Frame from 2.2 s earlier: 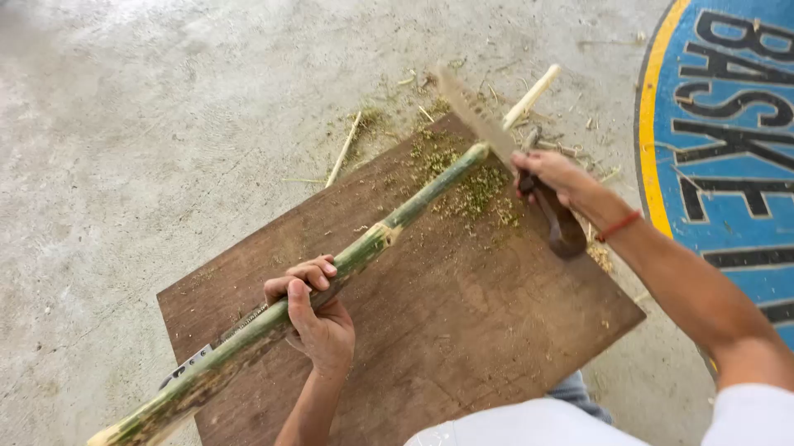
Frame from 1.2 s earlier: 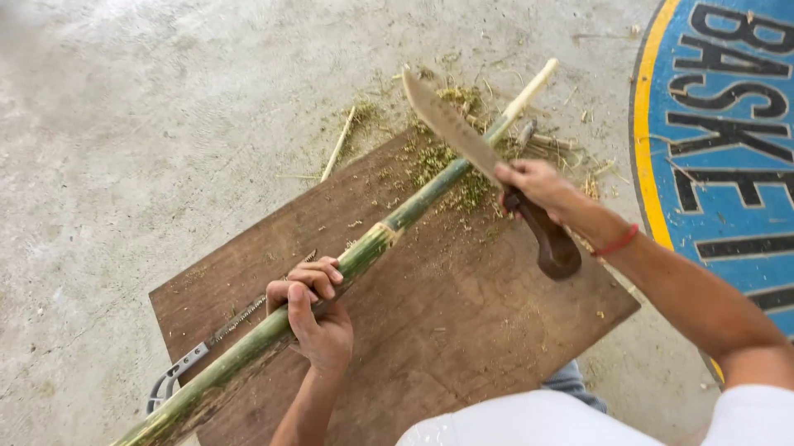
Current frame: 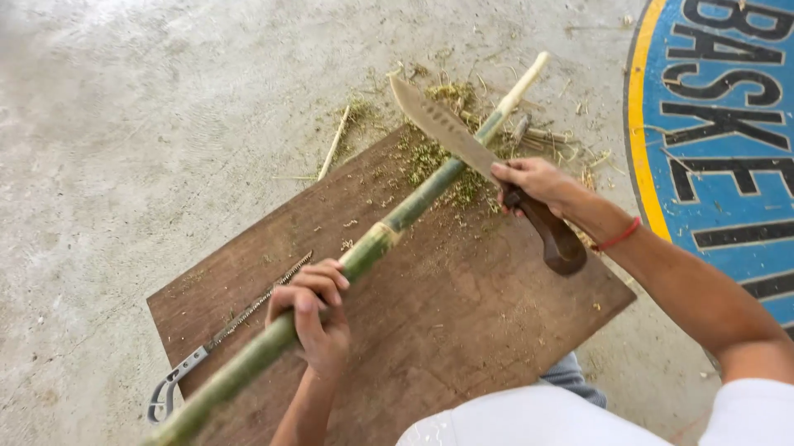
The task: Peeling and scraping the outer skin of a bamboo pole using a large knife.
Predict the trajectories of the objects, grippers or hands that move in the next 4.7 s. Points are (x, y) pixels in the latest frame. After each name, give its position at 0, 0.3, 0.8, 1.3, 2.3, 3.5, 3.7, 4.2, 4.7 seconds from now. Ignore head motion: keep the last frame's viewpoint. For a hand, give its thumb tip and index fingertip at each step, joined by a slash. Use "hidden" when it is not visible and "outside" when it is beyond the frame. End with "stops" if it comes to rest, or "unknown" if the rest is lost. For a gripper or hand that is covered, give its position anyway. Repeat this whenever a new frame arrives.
green bamboo pole: (382, 235) (356, 227) (358, 227) (357, 221) (364, 226) (363, 224) (368, 225) (368, 225) (376, 220)
large knife with wooden handle: (488, 165) (499, 150) (489, 149) (489, 158) (483, 164) (496, 159) (493, 151) (497, 149) (464, 169)
left hand: (307, 295)/(318, 305) (239, 268)/(268, 270) (238, 277)/(272, 277) (233, 273)/(268, 270) (248, 286)/(272, 272) (279, 280)/(262, 275) (286, 283)/(268, 279) (286, 289)/(268, 282) (303, 280)/(284, 271)
right hand: (495, 171)/(493, 184) (503, 157)/(496, 167) (490, 153)/(487, 166) (495, 163)/(486, 173) (489, 168)/(482, 178) (501, 166)/(493, 175) (498, 153)/(493, 166) (498, 155)/(492, 168) (470, 174)/(465, 188)

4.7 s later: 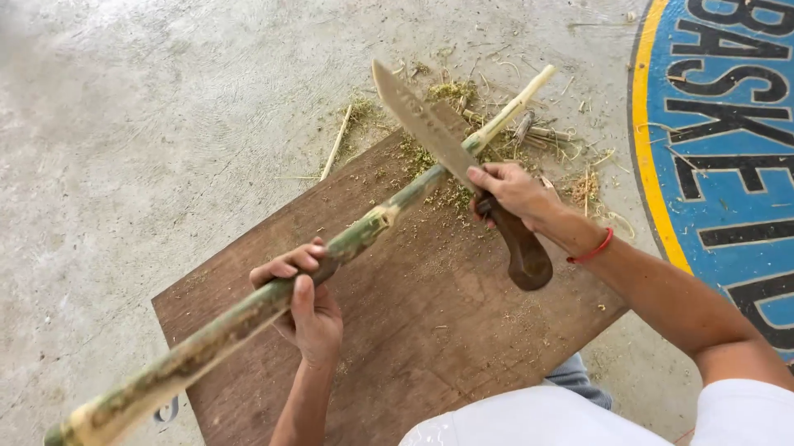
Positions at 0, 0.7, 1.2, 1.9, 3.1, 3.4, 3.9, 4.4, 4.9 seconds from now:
green bamboo pole: (378, 219) (368, 216) (371, 217) (379, 222) (407, 239) stops
large knife with wooden handle: (465, 168) (508, 138) (495, 153) (480, 157) (521, 98) (484, 128) (525, 98) (508, 112) (501, 120)
left hand: (306, 280)/(287, 271) (281, 265)/(266, 266) (285, 268)/(276, 270) (287, 286)/(309, 294) (367, 342)/(368, 344) (366, 342)/(366, 344) (370, 343)/(369, 345) (370, 335)/(368, 340) (365, 342)/(361, 345)
right hand: (472, 173)/(467, 188) (512, 142)/(502, 153) (500, 159)/(492, 168) (487, 159)/(482, 174) (531, 106)/(536, 119) (503, 135)/(511, 147) (530, 106)/(544, 119) (521, 120)/(529, 135) (514, 126)/(522, 142)

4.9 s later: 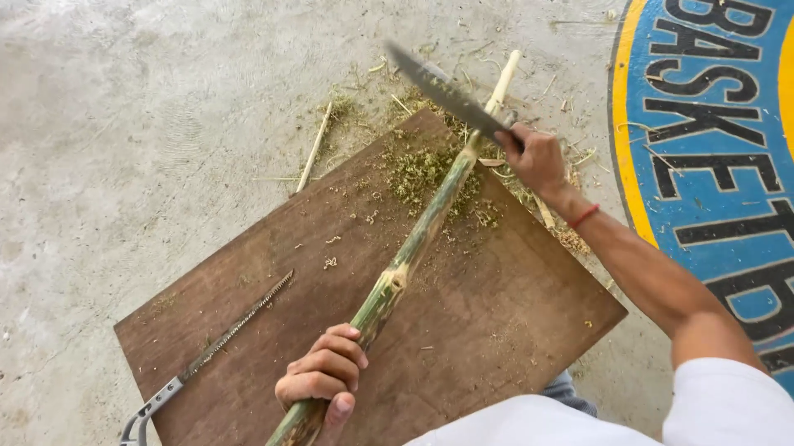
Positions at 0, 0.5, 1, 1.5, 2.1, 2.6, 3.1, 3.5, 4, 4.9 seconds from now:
green bamboo pole: (393, 279) (379, 320) (379, 330) (383, 309) (401, 307) (392, 304) (380, 281) (351, 284) (346, 306) (323, 297)
large knife with wooden handle: (488, 126) (500, 107) (509, 110) (464, 153) (511, 122) (529, 122) (519, 131) (488, 108) (453, 122) (435, 145)
left hand: (350, 396)/(346, 393) outside outside outside/(337, 442) outside/(359, 445) (350, 437)/(337, 423) (326, 390)/(323, 358) (259, 417)/(271, 416) outside (292, 366)/(270, 362)
right hand: (501, 133)/(509, 149) (512, 112)/(518, 124) (519, 124)/(527, 137) (488, 169)/(501, 175) (522, 131)/(530, 142) (541, 127)/(550, 134) (530, 145)/(535, 157) (499, 112)/(497, 116) (470, 127)/(485, 143) (455, 152)/(474, 164)

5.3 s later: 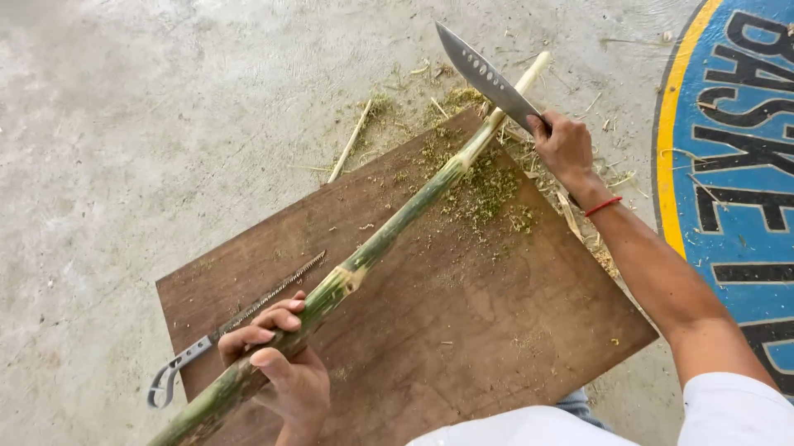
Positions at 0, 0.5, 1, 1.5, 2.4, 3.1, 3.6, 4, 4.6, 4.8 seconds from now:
green bamboo pole: (344, 278) (344, 269) (353, 262) (366, 280) (386, 294) (393, 293) (389, 285) (390, 286) (399, 286) (397, 287)
large knife with wooden handle: (522, 113) (521, 119) (534, 133) (543, 111) (533, 96) (526, 108) (500, 157) (528, 127) (528, 98) (523, 93)
left hand: (266, 361)/(265, 334) (263, 351)/(254, 331) (260, 331)/(241, 323) (320, 353)/(304, 346) (366, 375)/(359, 368) (371, 365)/(363, 363) (366, 360)/(353, 355) (362, 361)/(352, 356) (366, 353)/(358, 351) (369, 357)/(359, 354)
right hand: (532, 120)/(540, 132) (527, 128)/(536, 141) (544, 138)/(554, 153) (553, 125)/(561, 142) (544, 103)/(554, 116) (535, 119)/(545, 133) (516, 167)/(533, 180) (540, 136)/(550, 152) (539, 106)/(543, 120) (532, 100)/(540, 112)

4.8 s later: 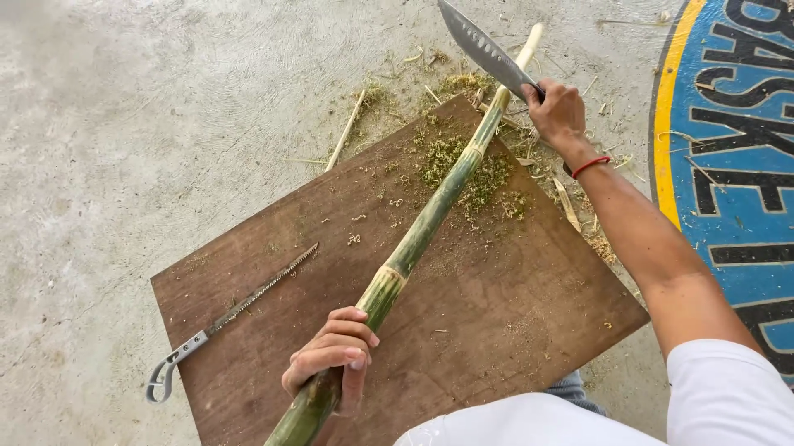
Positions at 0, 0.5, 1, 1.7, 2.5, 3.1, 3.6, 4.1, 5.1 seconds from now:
large knife with wooden handle: (516, 82) (465, 151) (504, 94) (527, 106) (523, 91) (518, 101) (521, 97) (528, 105) (521, 129)
left hand: (361, 351)/(351, 348) (365, 348)/(353, 349) (363, 355)/(349, 354) (353, 361)/(343, 353) (365, 364)/(355, 361) (378, 369)/(362, 363) (368, 363)/(360, 362) (352, 352)/(342, 349) (334, 350)/(331, 347)
right hand: (526, 89)/(534, 100) (486, 158)/(505, 167) (515, 99)/(527, 116) (535, 107)/(534, 122) (534, 98)/(531, 116) (527, 98)/(525, 119) (528, 103)/(524, 124) (533, 108)/(529, 125) (530, 133)/(532, 150)

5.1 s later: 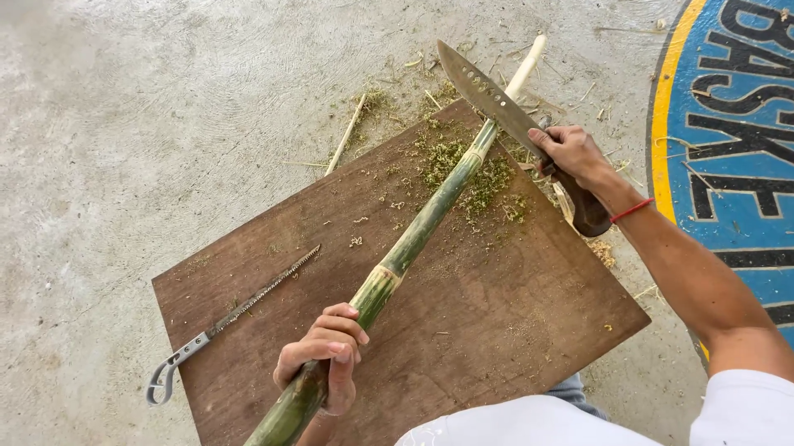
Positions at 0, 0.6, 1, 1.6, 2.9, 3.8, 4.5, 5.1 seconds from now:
green bamboo pole: (385, 276) (392, 275) (389, 276) (384, 269) (387, 271) (403, 279) (368, 263) (378, 263)
large knife with wooden handle: (525, 131) (511, 149) (531, 126) (520, 98) (489, 115) (522, 91) (519, 89) (513, 107)
left hand: (339, 349)/(336, 346) (359, 344)/(353, 342) (352, 342)/(346, 340) (337, 328)/(325, 324) (344, 337)/(333, 335) (376, 349)/(368, 347) (302, 316)/(292, 311) (320, 313)/(309, 310)
right hand: (533, 135)/(535, 151) (527, 143)/(527, 165) (540, 125)/(538, 143) (527, 104)/(536, 114) (510, 120)/(522, 137) (528, 99)/(536, 114) (527, 95)/(540, 111) (525, 116)/(538, 131)

